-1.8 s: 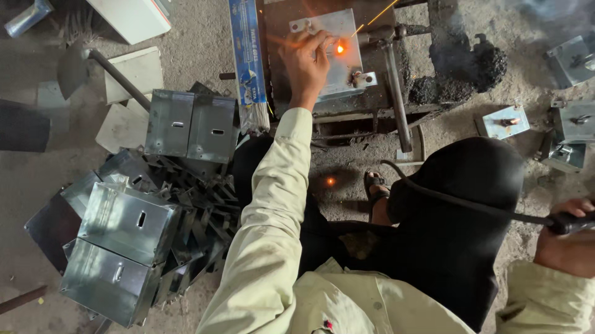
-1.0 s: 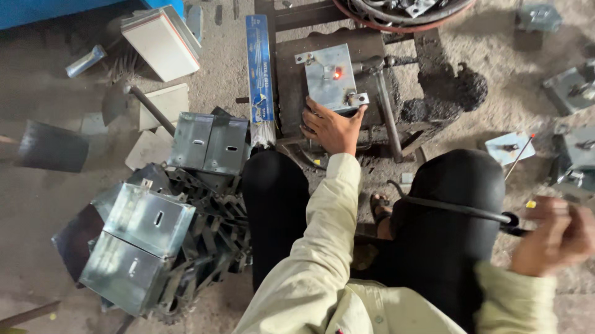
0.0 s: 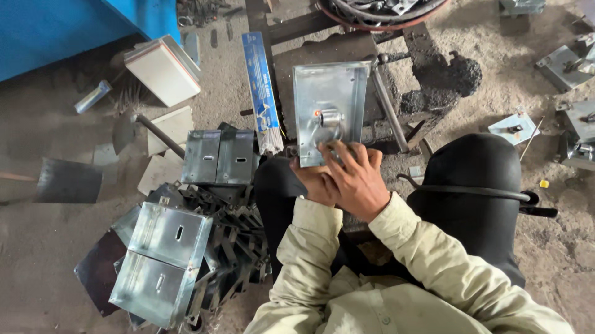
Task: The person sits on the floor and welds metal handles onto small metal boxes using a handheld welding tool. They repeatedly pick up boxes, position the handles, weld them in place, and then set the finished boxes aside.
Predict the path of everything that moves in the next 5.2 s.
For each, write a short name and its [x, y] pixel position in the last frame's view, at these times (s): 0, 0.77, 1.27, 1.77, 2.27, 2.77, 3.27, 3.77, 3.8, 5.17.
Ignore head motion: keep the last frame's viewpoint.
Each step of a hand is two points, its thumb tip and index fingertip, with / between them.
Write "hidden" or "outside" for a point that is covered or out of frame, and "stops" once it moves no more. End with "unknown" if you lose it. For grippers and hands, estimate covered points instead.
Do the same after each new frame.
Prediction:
metal box with welded handle: [329, 111] [354, 107] [326, 93] [326, 96] [329, 96] stops
black welding electrode holder: [536, 208] [536, 208] [550, 211] [547, 120] [390, 133] [430, 112] [435, 105] [434, 104] [434, 105] [447, 102]
left hand: [294, 158]/[328, 134] [342, 141]/[312, 95] [308, 123]/[288, 93] [313, 127]/[303, 111] [311, 129]/[301, 112] [288, 128]/[280, 124] [291, 130]/[286, 127] [290, 130]/[285, 128] [290, 130]/[286, 128] [294, 131]/[291, 127]
right hand: [327, 180]/[322, 145] outside [565, 200]/[532, 195] [576, 126]/[575, 115] [379, 150]/[413, 118] [407, 153]/[450, 118] [406, 148]/[444, 111] [402, 146]/[440, 108] [403, 147]/[440, 108] [418, 141]/[448, 107]

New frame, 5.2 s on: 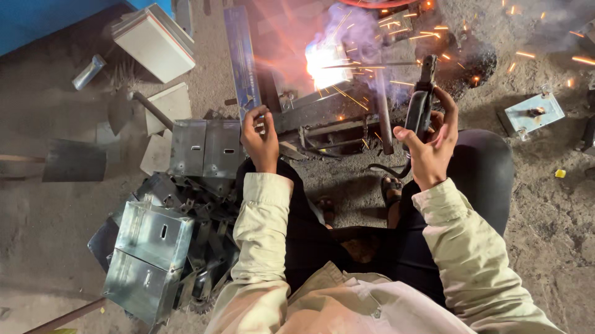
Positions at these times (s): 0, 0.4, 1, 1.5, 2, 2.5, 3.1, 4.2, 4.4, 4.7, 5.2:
black welding electrode holder: [419, 107] [391, 152] [225, 224] [228, 210] [228, 205] [228, 205] [227, 205] [228, 200] [228, 199] [230, 197] [420, 181]
left hand: [268, 113]/[265, 108] [373, 171]/[373, 163] [313, 170]/[305, 169] [325, 164]/[301, 167] [310, 171]/[300, 166] [310, 171]/[298, 167] [308, 172]/[296, 163] [310, 165]/[300, 161] [309, 165]/[300, 161] [308, 166]/[296, 161] [343, 151]/[340, 128]
right hand: [399, 130]/[437, 91] [389, 156]/[464, 100] [285, 209]/[260, 190] [287, 201]/[261, 179] [289, 198]/[263, 176] [291, 199]/[262, 176] [290, 196]/[263, 175] [289, 193]/[261, 171] [289, 193]/[261, 170] [291, 192]/[267, 169] [448, 165]/[488, 137]

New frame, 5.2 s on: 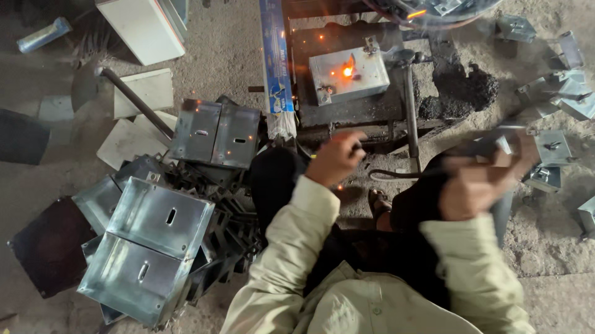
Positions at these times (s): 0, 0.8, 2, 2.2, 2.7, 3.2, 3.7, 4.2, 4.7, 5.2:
metal box with welded handle: [349, 75] [325, 76] hidden hidden hidden hidden hidden hidden [559, 129] [559, 129]
black welding electrode holder: [483, 148] [495, 220] hidden hidden hidden [496, 213] stops
slotted metal box: [160, 217] [160, 217] [160, 217] [132, 227] [138, 206] [329, 101] [349, 91] [354, 125] [391, 105] [431, 100]
left hand: [361, 152]/[360, 133] [302, 110]/[286, 53] [236, 187]/[223, 178] [188, 220]/[162, 215] [129, 230]/[131, 219] [323, 135]/[318, 132] [324, 129]/[326, 104] [332, 163]/[344, 160] [381, 131]/[378, 112] outside
right hand: [464, 165]/[491, 148] [477, 221]/[459, 215] unknown

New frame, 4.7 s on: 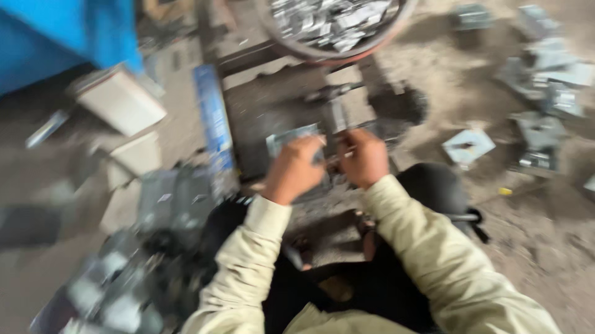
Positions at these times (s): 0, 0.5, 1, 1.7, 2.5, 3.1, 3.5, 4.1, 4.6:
slotted metal box: [297, 153] [328, 141] [328, 141] [303, 151] [298, 148] [273, 126] [275, 101] [281, 99] [279, 99]
metal ring handle: hidden hidden [283, 81] [289, 149] [304, 158] [298, 127] [294, 105] [297, 102] [300, 99]
ball-peen hammer: [337, 116] [337, 116] [337, 116] [337, 116] [337, 116] [351, 113] [345, 125] [318, 127] [330, 122]
left hand: [327, 159]/[319, 141] [275, 6]/[264, 2] [277, 68]/[273, 73] [281, 146]/[276, 143] [316, 176]/[316, 169] [260, 107]/[268, 116] [268, 64]/[272, 86] [272, 65]/[276, 84] [256, 73]/[267, 92]
right hand: [337, 144]/[335, 136] [334, 131]/[334, 128] [328, 136]/[356, 92] [308, 151]/[307, 143] [334, 124]/[347, 117] [350, 137]/[350, 131] [346, 135]/[342, 135] [335, 151]/[336, 129] [341, 146]/[345, 118]

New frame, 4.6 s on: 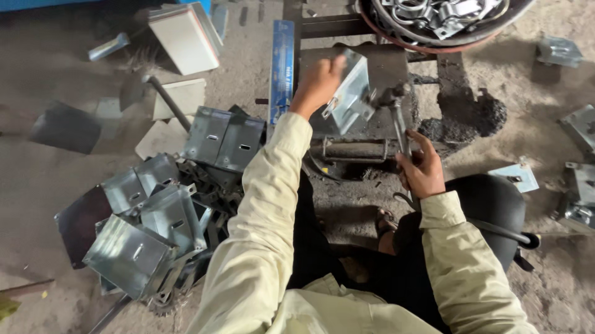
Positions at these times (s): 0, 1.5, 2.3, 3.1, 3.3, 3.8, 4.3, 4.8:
black welding electrode holder: [524, 254] [511, 251] [481, 178] [462, 178] [470, 178] [451, 179] [389, 179] [380, 179]
slotted metal box: [348, 91] [317, 103] [326, 106] [321, 107] stops
metal ring handle: [364, 98] [319, 98] stops
ball-peen hammer: [400, 128] [378, 124] stops
left hand: [333, 59]/[333, 81] [321, 94]/[317, 87] stops
right hand: [396, 156]/[406, 130] [533, 256]/[487, 246] [444, 183]/[500, 172] [434, 177]/[491, 173] [436, 182]/[491, 172] [420, 188]/[479, 181] [364, 194]/[411, 174] [359, 194]/[403, 171]

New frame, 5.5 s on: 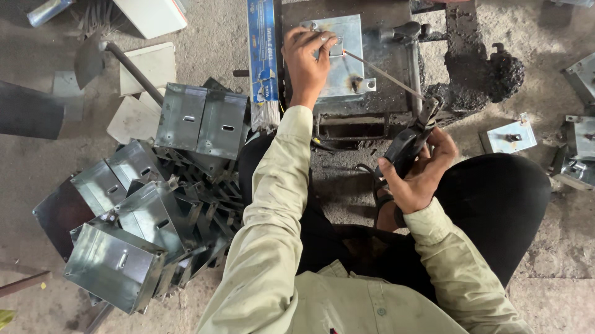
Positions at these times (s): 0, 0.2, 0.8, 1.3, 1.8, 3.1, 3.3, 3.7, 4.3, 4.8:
black welding electrode holder: [407, 144] [407, 144] [417, 143] [414, 143] [412, 143] [406, 144] [405, 146] [397, 149] [391, 148] [398, 143]
left hand: [334, 40]/[333, 36] [334, 41]/[332, 37] [332, 42]/[330, 38] [333, 42]/[331, 38] [329, 44]/[322, 43] [331, 44]/[330, 40] stops
right hand: [383, 160]/[437, 132] [381, 161]/[436, 132] [393, 154]/[445, 131] [391, 155]/[441, 129] [388, 155]/[439, 129] [380, 159]/[432, 130] [382, 158]/[432, 131] [370, 165]/[420, 136] [367, 165]/[415, 136] [373, 162]/[422, 132]

